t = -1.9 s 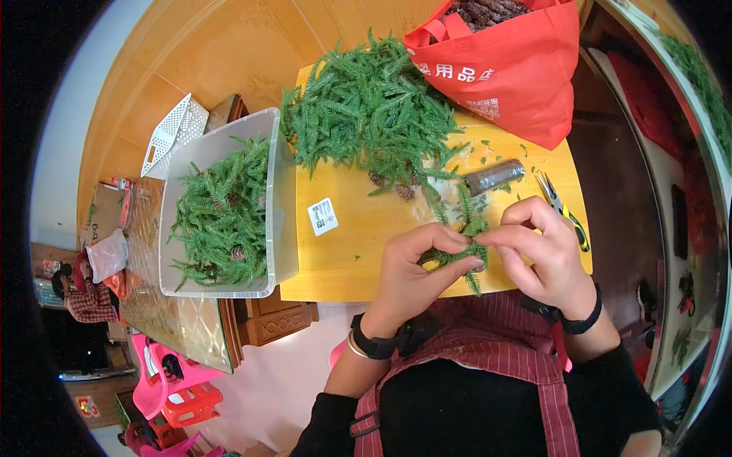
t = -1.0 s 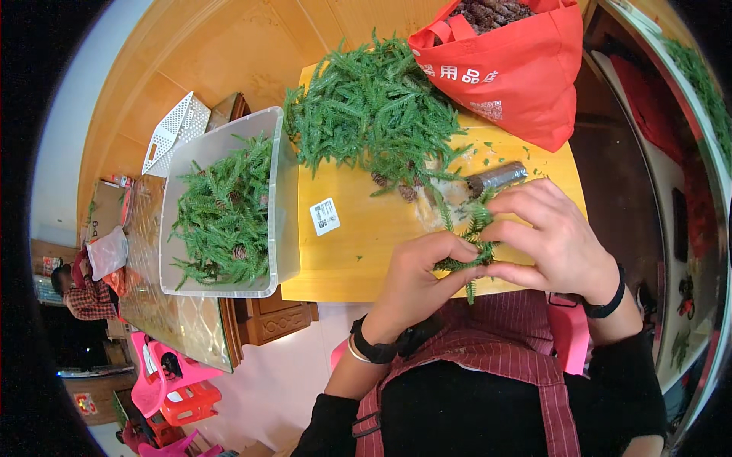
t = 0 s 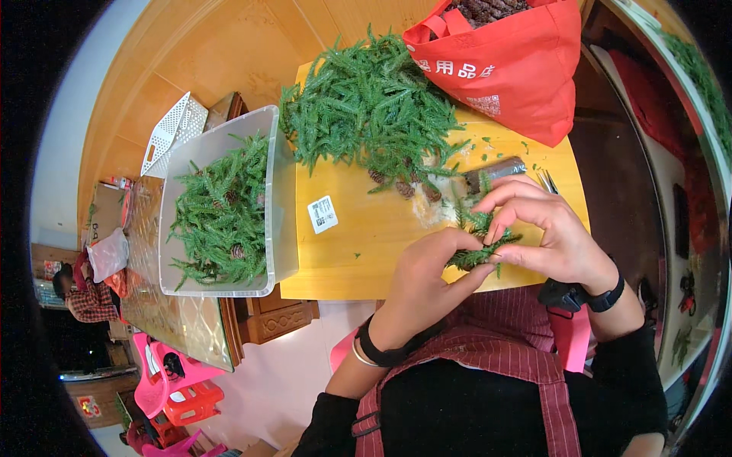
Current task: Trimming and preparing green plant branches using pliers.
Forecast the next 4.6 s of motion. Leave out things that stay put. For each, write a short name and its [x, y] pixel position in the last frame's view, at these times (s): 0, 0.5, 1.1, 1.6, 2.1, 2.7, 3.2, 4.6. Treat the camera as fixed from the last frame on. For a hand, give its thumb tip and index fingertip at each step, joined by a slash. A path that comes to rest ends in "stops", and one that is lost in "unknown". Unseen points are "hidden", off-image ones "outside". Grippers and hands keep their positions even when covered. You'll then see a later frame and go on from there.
green pine sprig bundle with pine cone: [480, 246] [485, 233] [480, 221] [473, 236] [477, 243] [462, 249] [458, 284] [456, 283]
yellow and black needle-nose pliers: [550, 187] [550, 187] [550, 187] [555, 208] [560, 206] [557, 217] [549, 252] [534, 261]
left hand: [485, 271]/[476, 249] [490, 269]/[485, 254] [490, 250]/[481, 241] [475, 248]/[471, 233] [474, 256]/[473, 241] [456, 257]/[458, 241] [449, 297]/[452, 277] [455, 300]/[459, 283]
right hand: [497, 260]/[500, 242] [499, 265]/[507, 246] [504, 238]/[516, 242] [543, 223]/[550, 183] [570, 227]/[573, 200] [584, 226]/[559, 217] [572, 275]/[580, 253] [567, 275]/[576, 264]

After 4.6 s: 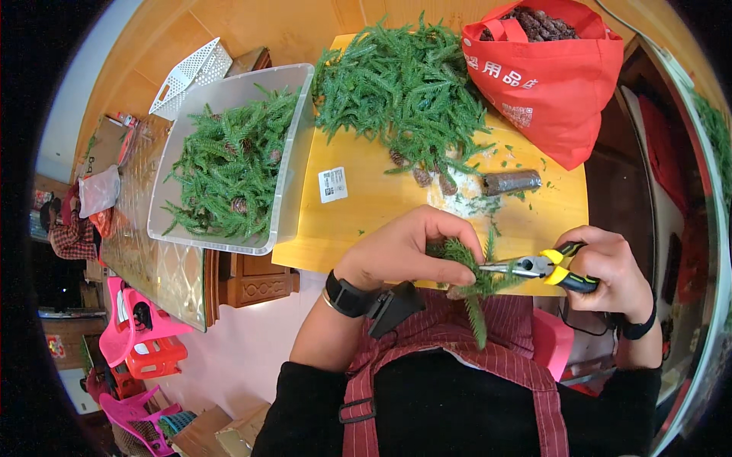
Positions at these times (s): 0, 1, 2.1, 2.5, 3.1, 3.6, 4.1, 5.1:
green pine sprig bundle with pine cone: [470, 274] [473, 245] [471, 187] [475, 235] [480, 198] [475, 237] [470, 264] [467, 261]
yellow and black needle-nose pliers: [546, 267] [549, 251] [545, 241] [548, 248] [551, 243] [547, 247] [546, 258] [542, 259]
left hand: [467, 291]/[473, 275] [477, 263]/[481, 245] [475, 215]/[475, 204] [481, 251]/[483, 232] [484, 229]/[485, 213] [475, 249]/[481, 228] [474, 263]/[475, 248] [477, 266]/[467, 256]

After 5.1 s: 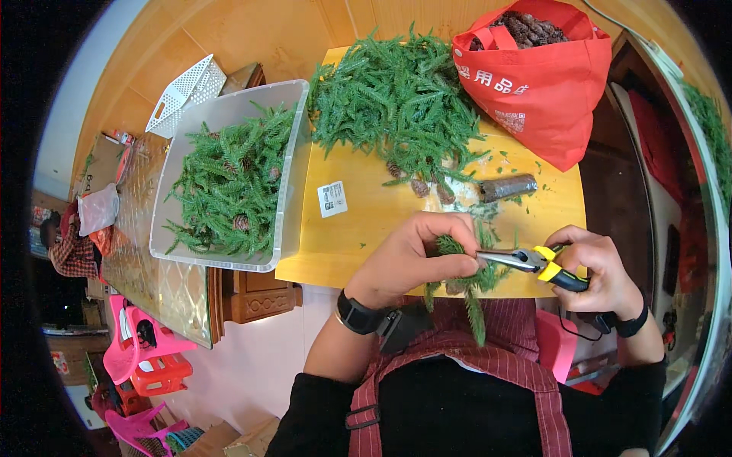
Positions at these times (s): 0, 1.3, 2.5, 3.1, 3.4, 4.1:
green pine sprig bundle with pine cone: [469, 270] [464, 200] [461, 204] [461, 268] [461, 278] [460, 268]
left hand: [478, 273]/[469, 265] [473, 229]/[474, 223] [467, 233]/[469, 226] [475, 259]/[470, 258] [476, 266]/[468, 265] [473, 260]/[468, 259]

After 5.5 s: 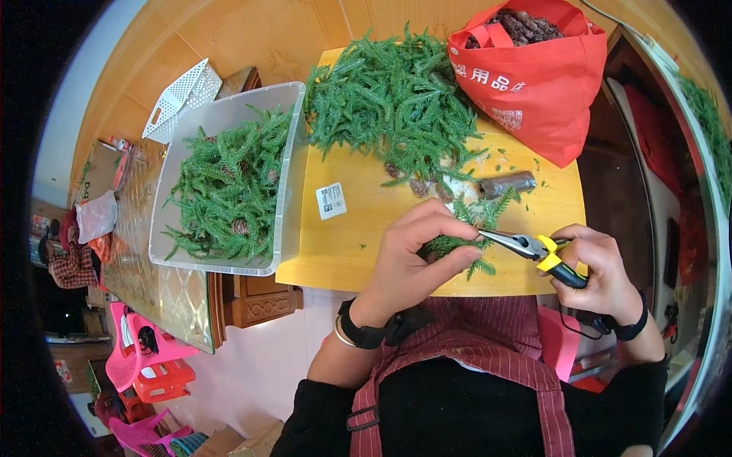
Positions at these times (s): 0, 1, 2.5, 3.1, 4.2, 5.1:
green pine sprig bundle with pine cone: [464, 234] [470, 247] [472, 274] [469, 229] [464, 228] [462, 230]
yellow and black needle-nose pliers: [542, 251] [548, 272] [547, 296] [550, 244] [540, 239] [537, 240]
left hand: [471, 255]/[471, 240] [465, 271]/[469, 246] [468, 304]/[477, 287] [470, 251]/[472, 227] [470, 250]/[463, 239] [469, 246]/[462, 238]
right hand: [559, 283]/[572, 272] [578, 302]/[582, 289] [584, 325]/[560, 338] [556, 282]/[569, 262] [548, 262]/[562, 250] [545, 272]/[558, 255]

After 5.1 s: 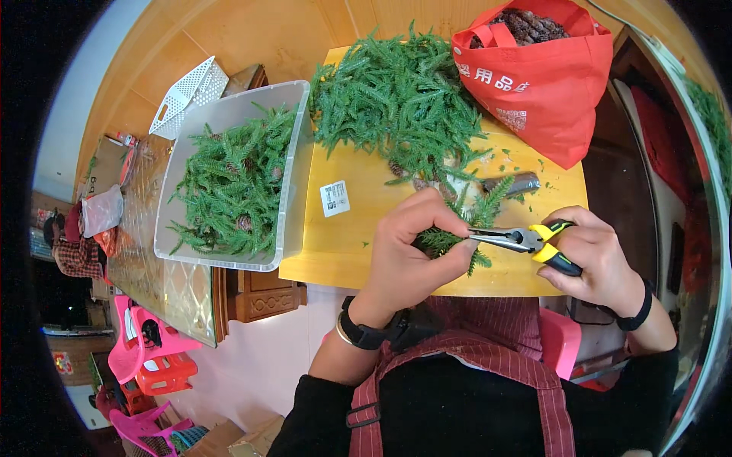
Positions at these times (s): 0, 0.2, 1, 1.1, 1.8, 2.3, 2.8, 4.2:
green pine sprig bundle with pine cone: [461, 230] [460, 230] [455, 215] [454, 212] [434, 187] [433, 187] [444, 212] [429, 188]
yellow and black needle-nose pliers: [538, 241] [538, 242] [541, 233] [541, 233] [517, 234] [515, 236] [536, 233] [517, 237]
left hand: [467, 246]/[460, 238] [467, 247]/[460, 239] [466, 234]/[459, 216] [464, 229]/[455, 213] [457, 208]/[445, 196] [452, 210]/[441, 198] [452, 215]/[449, 196] [444, 212]/[436, 198]
right hand: [545, 274]/[559, 257] [545, 272]/[556, 253] [543, 273]/[556, 250] [542, 273]/[557, 250] [516, 274]/[532, 254] [516, 269]/[533, 258] [532, 279]/[556, 267] [516, 272]/[533, 261]

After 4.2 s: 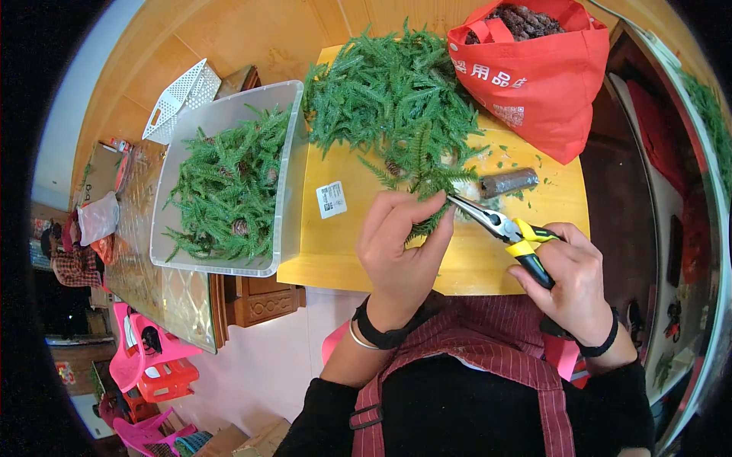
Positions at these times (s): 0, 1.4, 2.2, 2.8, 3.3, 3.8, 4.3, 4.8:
green pine sprig bundle with pine cone: [428, 189] [451, 234] [455, 248] [459, 223] [459, 230] [457, 233] [457, 232] [458, 239]
yellow and black needle-nose pliers: [518, 235] [527, 229] [529, 243] [542, 233] [545, 241] [541, 246] [543, 250] [552, 248]
left hand: [444, 212]/[436, 198] [454, 232]/[451, 212] [463, 256]/[466, 235] [459, 243]/[456, 222] [461, 236]/[460, 214] [466, 246]/[462, 228] [461, 251]/[457, 234] [461, 249]/[458, 228]
right hand: [518, 271]/[535, 259] [533, 270]/[553, 251] [533, 278]/[548, 257] [545, 284]/[543, 254] [542, 286]/[551, 254] [541, 282]/[562, 268] [548, 284]/[573, 272] [550, 296]/[566, 270]

